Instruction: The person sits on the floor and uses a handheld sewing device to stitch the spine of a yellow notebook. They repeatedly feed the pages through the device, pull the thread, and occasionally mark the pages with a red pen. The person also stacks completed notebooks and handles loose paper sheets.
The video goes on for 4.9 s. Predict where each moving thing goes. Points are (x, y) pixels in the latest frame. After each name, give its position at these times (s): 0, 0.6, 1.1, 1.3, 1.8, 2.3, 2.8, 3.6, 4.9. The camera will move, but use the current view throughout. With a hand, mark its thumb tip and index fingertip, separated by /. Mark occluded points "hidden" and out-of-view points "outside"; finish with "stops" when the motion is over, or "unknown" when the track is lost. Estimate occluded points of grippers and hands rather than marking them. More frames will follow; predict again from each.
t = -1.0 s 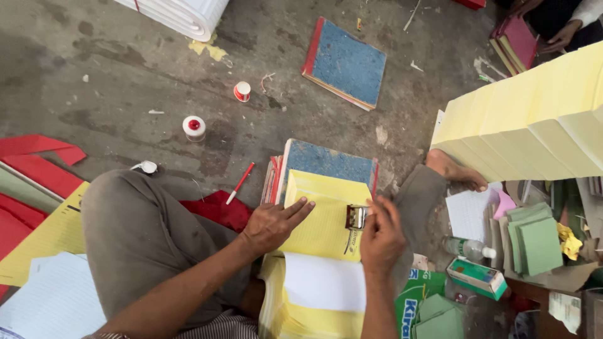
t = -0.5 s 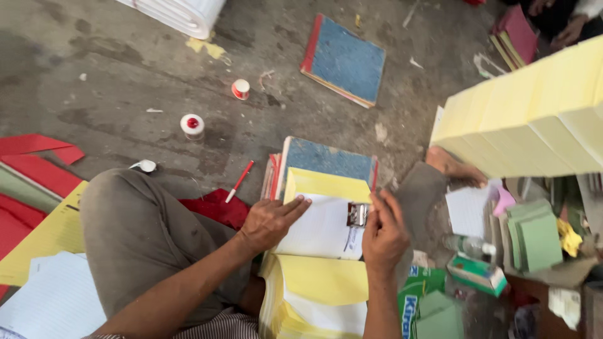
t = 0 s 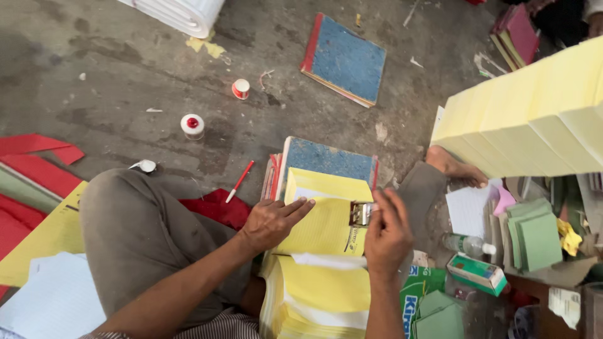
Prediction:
metal handheld numbering stamp: (363, 214) (373, 207) (372, 206) (359, 216) (356, 215) (355, 219) (359, 217) (365, 213) (370, 202)
left hand: (296, 215)/(312, 199) (309, 242)/(319, 235) (306, 244)/(323, 230) (300, 218)/(314, 199) (299, 217)/(312, 195) (294, 214)/(306, 196) (299, 215)/(312, 195) (315, 246)/(324, 223) (310, 243)/(321, 231)
right hand: (380, 210)/(378, 197) (393, 209)/(393, 197) (391, 205)/(391, 194) (371, 206)/(371, 192) (371, 206)/(370, 191) (371, 210)/(371, 196) (373, 209)/(372, 195) (383, 205)/(383, 191) (392, 204)/(390, 191)

